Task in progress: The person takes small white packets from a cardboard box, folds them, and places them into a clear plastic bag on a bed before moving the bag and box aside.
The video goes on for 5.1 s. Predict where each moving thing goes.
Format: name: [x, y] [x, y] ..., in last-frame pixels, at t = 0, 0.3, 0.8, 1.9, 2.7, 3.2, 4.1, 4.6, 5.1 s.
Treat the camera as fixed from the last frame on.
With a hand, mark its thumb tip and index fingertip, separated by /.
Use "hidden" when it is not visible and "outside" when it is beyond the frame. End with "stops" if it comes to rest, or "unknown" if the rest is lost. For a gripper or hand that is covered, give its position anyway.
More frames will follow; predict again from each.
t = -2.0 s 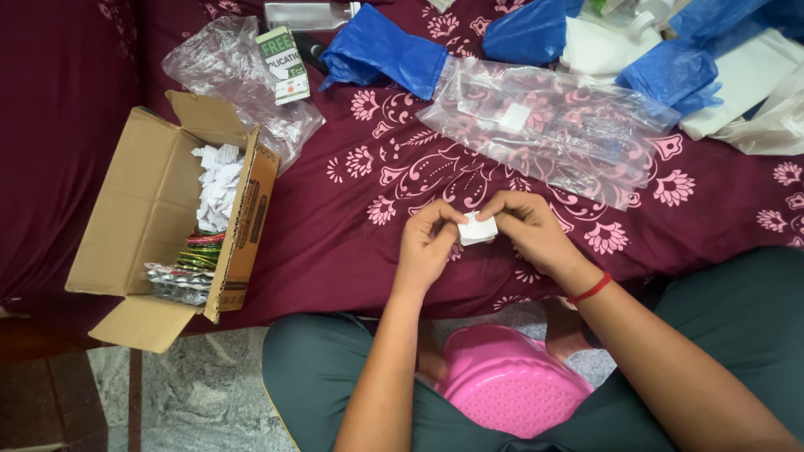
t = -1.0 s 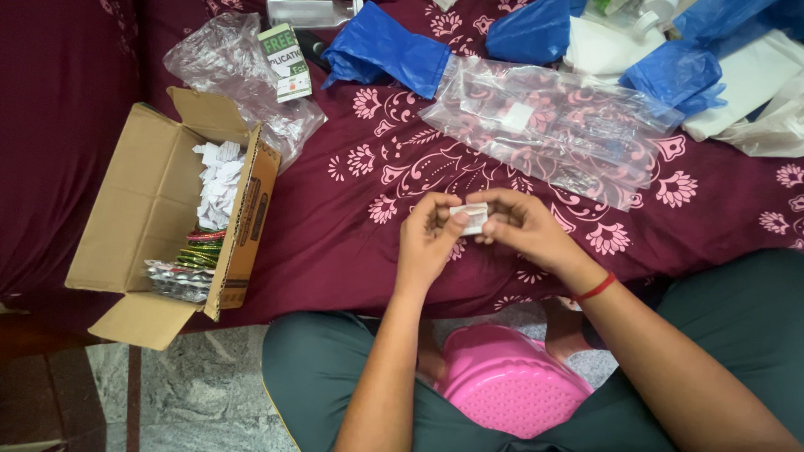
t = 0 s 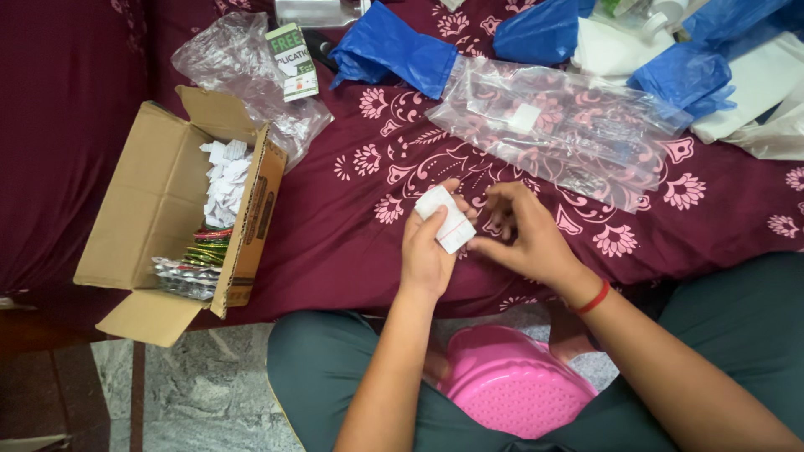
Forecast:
small white folded paper: [446, 220] [467, 231] [471, 234] [472, 218] [484, 226] [491, 222] [487, 226] [477, 221] [478, 224]
left hand: [442, 206]/[454, 181] [465, 226]/[473, 195] [466, 226]/[478, 201] [454, 210]/[459, 210] [467, 216]/[468, 210] [479, 222]/[480, 225] [466, 218]/[466, 218] [465, 214]/[464, 214] [466, 216]/[464, 222]
right hand: [472, 246]/[489, 191] [470, 268]/[463, 196] [475, 267]/[465, 194] [487, 219]/[484, 210] [493, 208]/[493, 212] [506, 198]/[502, 207] [498, 215]/[494, 213] [489, 221]/[488, 217] [482, 219]/[483, 226]

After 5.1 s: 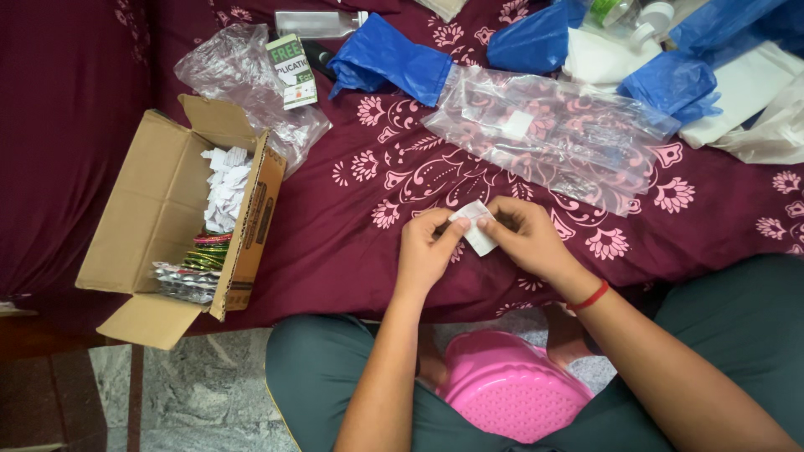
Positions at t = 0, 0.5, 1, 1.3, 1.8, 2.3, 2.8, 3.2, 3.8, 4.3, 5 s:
small white folded paper: [476, 227] [478, 231] [477, 222] [476, 221] [478, 229] [479, 229] [473, 227] [471, 220] [472, 222] [475, 216] [466, 214]
left hand: [464, 220]/[462, 226] [460, 217]/[462, 219] [463, 220]/[458, 228] [463, 221]/[461, 213] [462, 222]/[466, 216] [458, 225]/[467, 220] [454, 226]/[465, 221] [459, 222]/[462, 207] [465, 221]/[468, 210] [470, 223]/[463, 225] [468, 220]/[469, 213]
right hand: [480, 222]/[481, 229] [480, 225]/[484, 233] [487, 220]/[484, 223] [489, 216]/[486, 213] [489, 219]/[483, 213] [494, 221]/[483, 219] [489, 226]/[483, 214] [485, 230]/[480, 205] [482, 233]/[473, 200] [494, 216]/[493, 197] [487, 221]/[476, 201]

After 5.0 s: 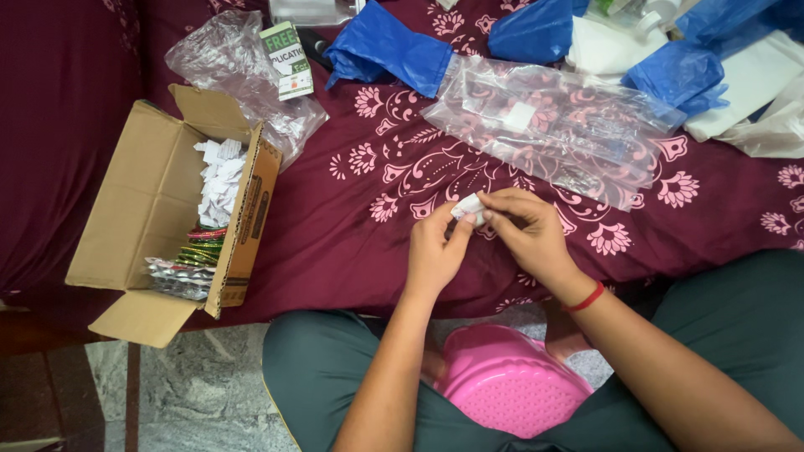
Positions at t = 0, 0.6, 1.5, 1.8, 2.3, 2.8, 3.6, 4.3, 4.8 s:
small white folded paper: [469, 210] [473, 213] [468, 221] [473, 223] [475, 225] [478, 224] [473, 226] [477, 219] [482, 226]
right hand: [490, 217]/[479, 196] [490, 216]/[480, 201] [484, 221]/[476, 206] [488, 218]/[475, 202] [486, 219]/[481, 207] [486, 211]/[481, 201] [484, 217]/[481, 215] [489, 211]/[488, 211] [485, 215]/[483, 218]

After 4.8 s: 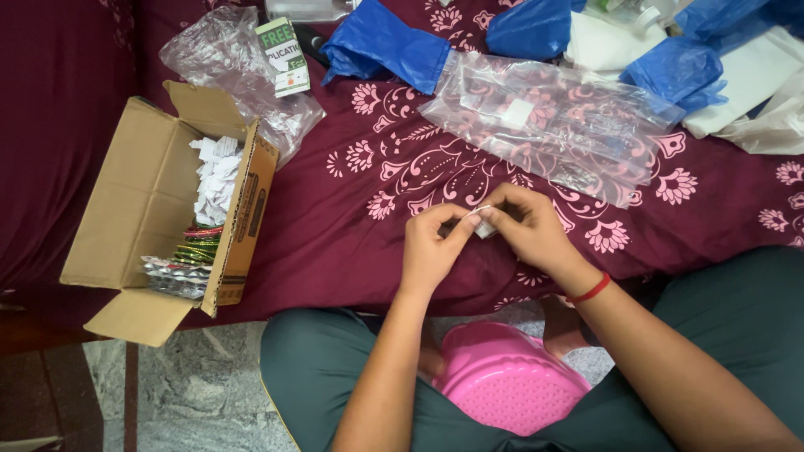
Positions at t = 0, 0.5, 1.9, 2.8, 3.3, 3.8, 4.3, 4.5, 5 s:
small white folded paper: [482, 222] [483, 212] [479, 219] [474, 208] [473, 210] [472, 212] [476, 213] [480, 215] [478, 219]
left hand: [475, 216]/[473, 216] [470, 217]/[467, 220] [466, 217]/[472, 213] [465, 215]/[469, 199] [465, 216]/[471, 203] [464, 218]/[470, 204] [468, 217]/[470, 202] [469, 213]/[472, 218] [471, 216]/[467, 222]
right hand: [485, 211]/[483, 214] [492, 205]/[490, 203] [493, 211]/[483, 208] [486, 209]/[475, 197] [485, 208]/[474, 197] [485, 213]/[476, 201] [483, 213]/[478, 207] stops

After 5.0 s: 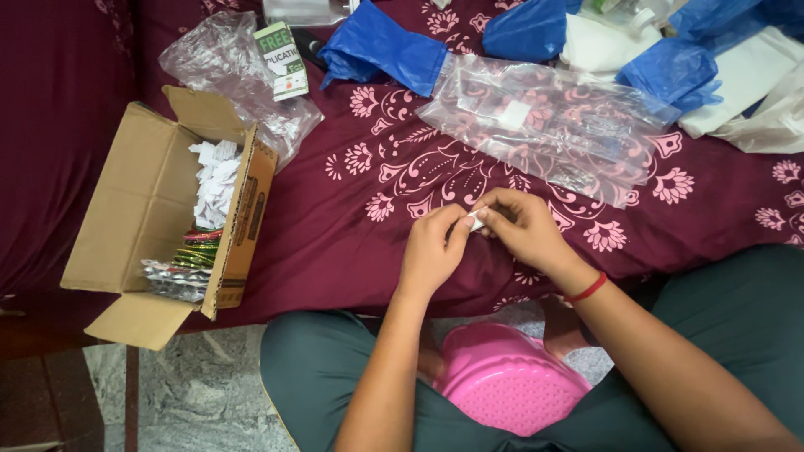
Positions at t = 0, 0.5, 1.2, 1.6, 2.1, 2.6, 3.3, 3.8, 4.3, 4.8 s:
small white folded paper: [476, 220] [477, 210] [473, 209] [471, 212] [473, 216] [468, 218] [474, 214] [479, 223] [481, 227] [403, 200]
left hand: [469, 216]/[465, 223] [477, 221]/[473, 222] [471, 219]/[471, 218] [468, 217]/[462, 223] [468, 220]/[473, 209] [465, 215]/[471, 206] [471, 211]/[464, 215] [474, 215]/[469, 222] [475, 218]/[468, 232] [394, 208]/[387, 209]
right hand: [479, 212]/[473, 211] [491, 204]/[482, 202] [483, 213]/[477, 210] [480, 216]/[473, 205] [483, 214]/[472, 208] [484, 220]/[474, 219] [480, 216]/[473, 210] [481, 210]/[483, 220] [482, 214]/[488, 233] [492, 210]/[488, 213]

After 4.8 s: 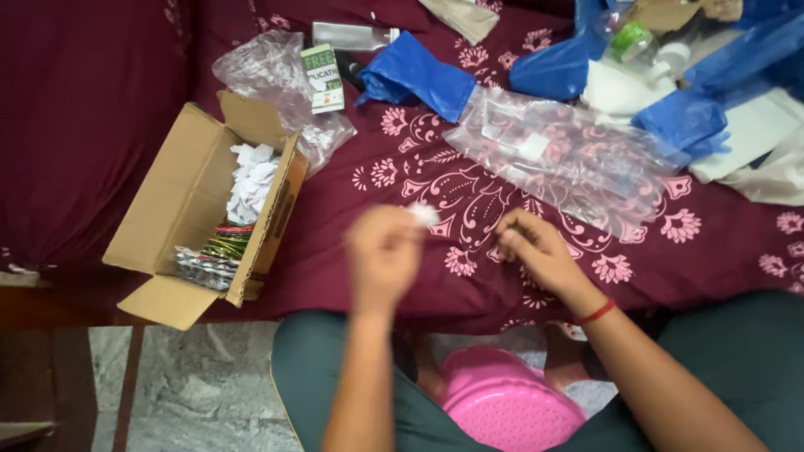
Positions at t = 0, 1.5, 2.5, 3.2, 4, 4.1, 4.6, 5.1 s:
green and white printed leaflet: [323, 79] [387, 89] [475, 220] [456, 220] [499, 221] [502, 221] [475, 224] [464, 243]
left hand: [415, 223]/[408, 224] [365, 112]/[355, 94] [478, 254]/[459, 210] [448, 241]/[425, 193] [456, 281]/[468, 261] [453, 269]/[464, 261] [468, 236]/[466, 215] [465, 239]/[465, 218]
right hand: [504, 233]/[500, 236] [480, 252]/[474, 234] [492, 213]/[485, 224] [494, 218]/[493, 187] [547, 197]/[554, 169] [546, 198]/[554, 170] [503, 220]/[489, 210] [497, 230]/[485, 216]

